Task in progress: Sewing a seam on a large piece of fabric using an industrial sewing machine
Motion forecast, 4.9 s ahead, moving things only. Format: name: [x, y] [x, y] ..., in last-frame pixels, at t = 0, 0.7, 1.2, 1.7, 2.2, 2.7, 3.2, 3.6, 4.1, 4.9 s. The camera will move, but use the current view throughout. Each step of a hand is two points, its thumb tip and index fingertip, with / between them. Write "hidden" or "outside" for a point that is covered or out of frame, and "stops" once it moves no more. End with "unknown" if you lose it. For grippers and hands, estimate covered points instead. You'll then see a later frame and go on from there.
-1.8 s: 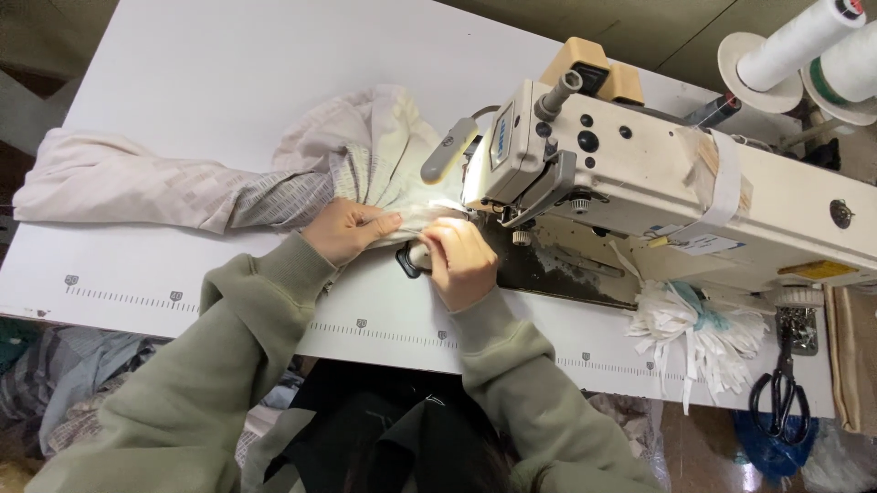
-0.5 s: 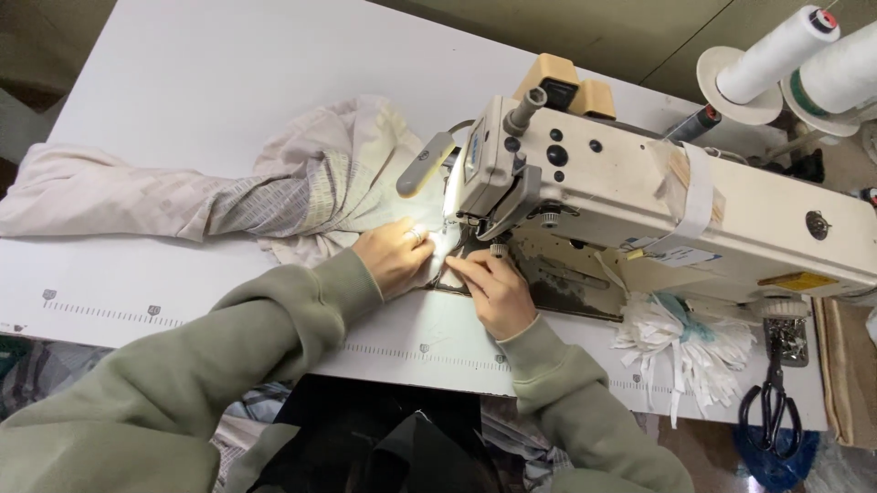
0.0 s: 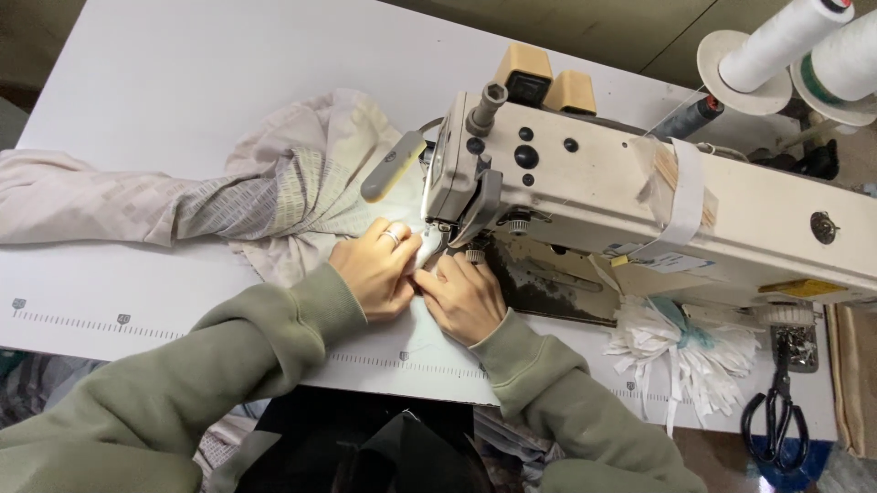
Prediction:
large pale pink and grey patterned fabric: [281, 192] [287, 186] [286, 187] [287, 189] [292, 185] [285, 194] [283, 205] [278, 218] [279, 188] [269, 208]
left hand: [411, 277]/[416, 244] [429, 250]/[416, 248] [423, 247]/[420, 241] [425, 256]/[423, 250] [429, 259]/[418, 257] [419, 264]/[428, 247] [386, 306]/[390, 285] [390, 311]/[389, 292] [409, 243]/[411, 241] [413, 241]/[413, 229]
right hand: [422, 287]/[414, 273] [421, 294]/[421, 283] [423, 291]/[411, 271] [422, 289]/[411, 272] [422, 287]/[415, 271] [422, 276]/[417, 262] [426, 272]/[415, 259] [426, 278]/[417, 265] [425, 280]/[416, 269] [434, 258]/[424, 245]

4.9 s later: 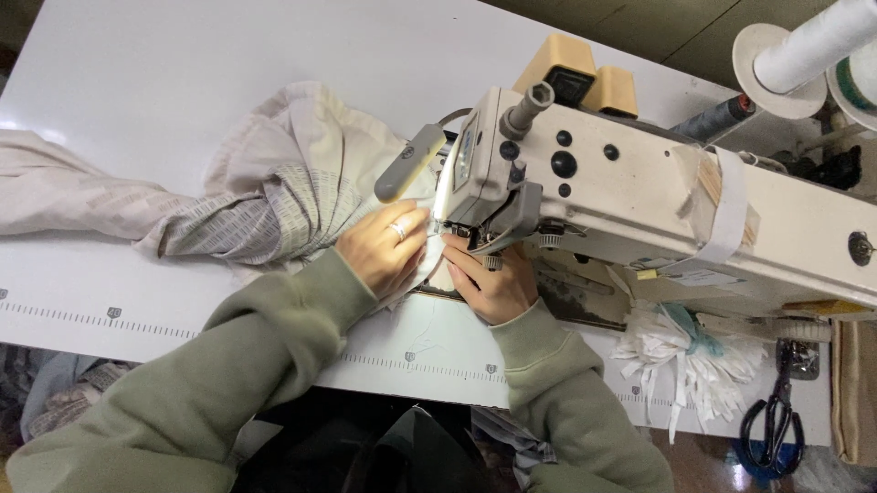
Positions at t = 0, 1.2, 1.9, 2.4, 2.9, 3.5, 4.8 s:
large pale pink and grey patterned fabric: [277, 205] [280, 210] [279, 210] [277, 204] [268, 184] [279, 201] [286, 207]
left hand: [429, 245]/[430, 231] [392, 261]/[394, 250] [375, 280]/[385, 251] [358, 266]/[381, 256] [382, 230]/[415, 224] [418, 266]/[430, 226] [424, 272]/[423, 267]
right hand: [452, 264]/[442, 250] [442, 272]/[439, 261] [404, 266]/[407, 259] [404, 263]/[409, 263] [406, 259]/[412, 262] [420, 280]/[417, 272] [436, 287]/[435, 279]

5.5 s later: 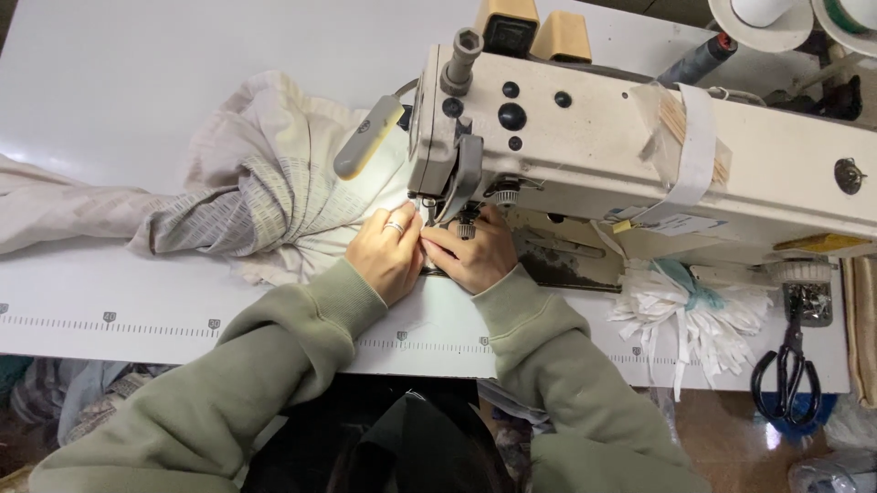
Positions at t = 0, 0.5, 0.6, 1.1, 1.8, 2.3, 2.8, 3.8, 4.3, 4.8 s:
large pale pink and grey patterned fabric: [255, 208] [251, 215] [250, 225] [255, 207] [257, 165] [261, 155] [257, 158] [255, 139] [266, 169] [247, 177]
left hand: [420, 240]/[420, 214] [386, 284]/[384, 260] [386, 293]/[392, 272] [412, 254]/[438, 237] [394, 222]/[405, 217] [388, 218]/[391, 218] [389, 217]/[390, 217] [367, 196]/[359, 200] [370, 253]/[364, 211] [315, 264]/[330, 256]
right hand: [423, 237]/[417, 228] [408, 256]/[404, 246] [404, 260]/[403, 250] [417, 264]/[431, 258] [402, 234]/[405, 238] [388, 223]/[389, 224] [404, 251]/[409, 265] [424, 248]/[421, 264] [428, 258]/[402, 237] [386, 289]/[385, 257]

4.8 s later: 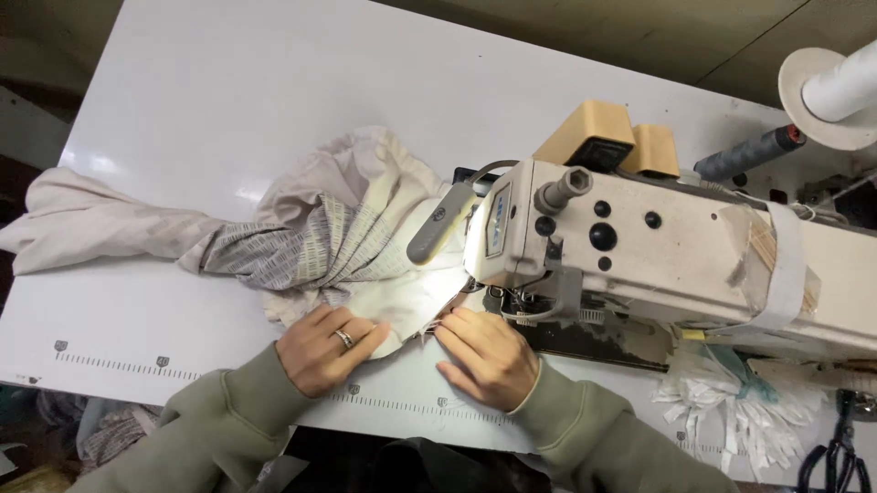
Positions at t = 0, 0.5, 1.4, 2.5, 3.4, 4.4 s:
large pale pink and grey patterned fabric: [312, 244] [305, 262] [292, 271] [287, 269] [280, 282] [294, 248]
left hand: [370, 334]/[385, 326] [391, 361]/[389, 351] [375, 372]/[387, 354] [360, 389]/[364, 372] [364, 409]/[364, 389] [394, 321]/[396, 312]
right hand: [438, 364]/[439, 330] [447, 316]/[431, 310] [425, 333]/[429, 329] [418, 356]/[410, 357] [413, 352]/[405, 355] [452, 298]/[450, 295]

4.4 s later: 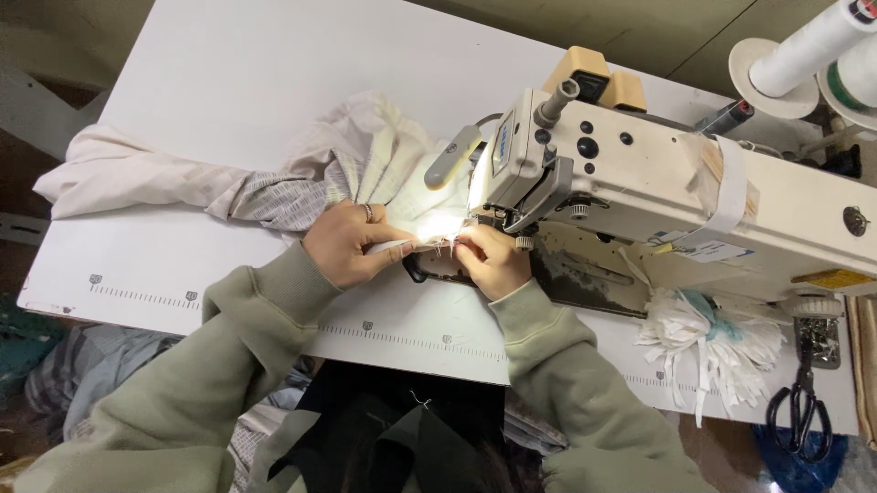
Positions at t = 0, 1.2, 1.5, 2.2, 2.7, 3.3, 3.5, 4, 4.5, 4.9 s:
large pale pink and grey patterned fabric: [322, 188] [344, 193] [345, 195] [347, 189] [338, 191] [346, 191] [345, 194] [331, 191] [334, 184] [331, 192]
left hand: [411, 247]/[411, 243] [471, 237]/[464, 237] [473, 240]/[470, 238] [471, 247]/[474, 241] [469, 249]/[474, 240] [430, 271]/[427, 251] [429, 262]/[428, 266] [417, 239]/[424, 240] [434, 238]/[432, 238] [439, 252]/[429, 257]
right hand: [456, 244]/[455, 241] [472, 274]/[473, 252] [473, 272]/[476, 254] [474, 275]/[471, 253] [473, 275]/[466, 249] [474, 260]/[469, 228] [476, 256]/[470, 229] [454, 232]/[453, 226] [458, 234]/[452, 224] [463, 252]/[463, 227]

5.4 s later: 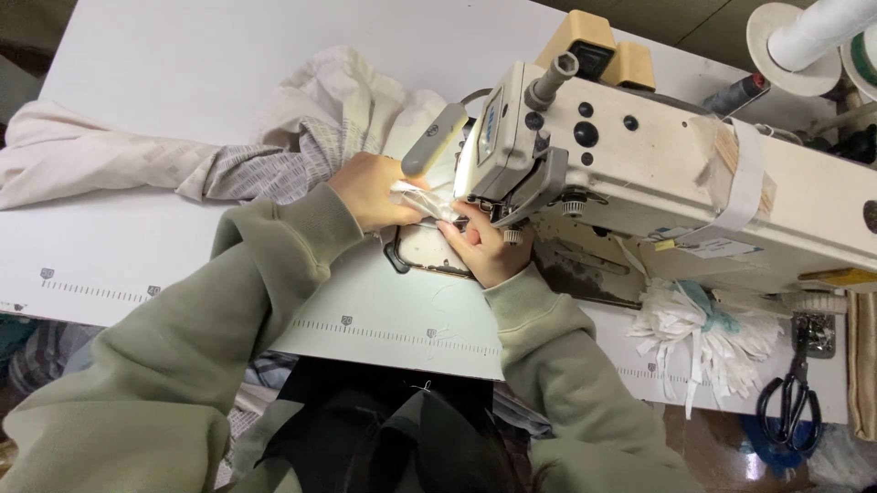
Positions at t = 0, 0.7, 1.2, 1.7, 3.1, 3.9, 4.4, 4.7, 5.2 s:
large pale pink and grey patterned fabric: [302, 162] [301, 162] [302, 190] [315, 190] [317, 187] [313, 178] [312, 176] [312, 182] [309, 195]
left hand: [420, 221]/[427, 192] [429, 231]/[429, 200] [439, 263]/[433, 257] [448, 242]/[447, 238] [421, 206]/[416, 203] [419, 217]/[419, 210] [419, 225]/[402, 229] [431, 246]/[422, 247] [438, 260]/[431, 259]
right hand: [450, 223]/[456, 212] [456, 219]/[451, 212] [454, 242]/[444, 239] [464, 240]/[453, 231] [460, 217]/[455, 213] [458, 231]/[459, 230] [454, 240]/[459, 245] [451, 244]/[455, 247] [455, 248]/[447, 239]

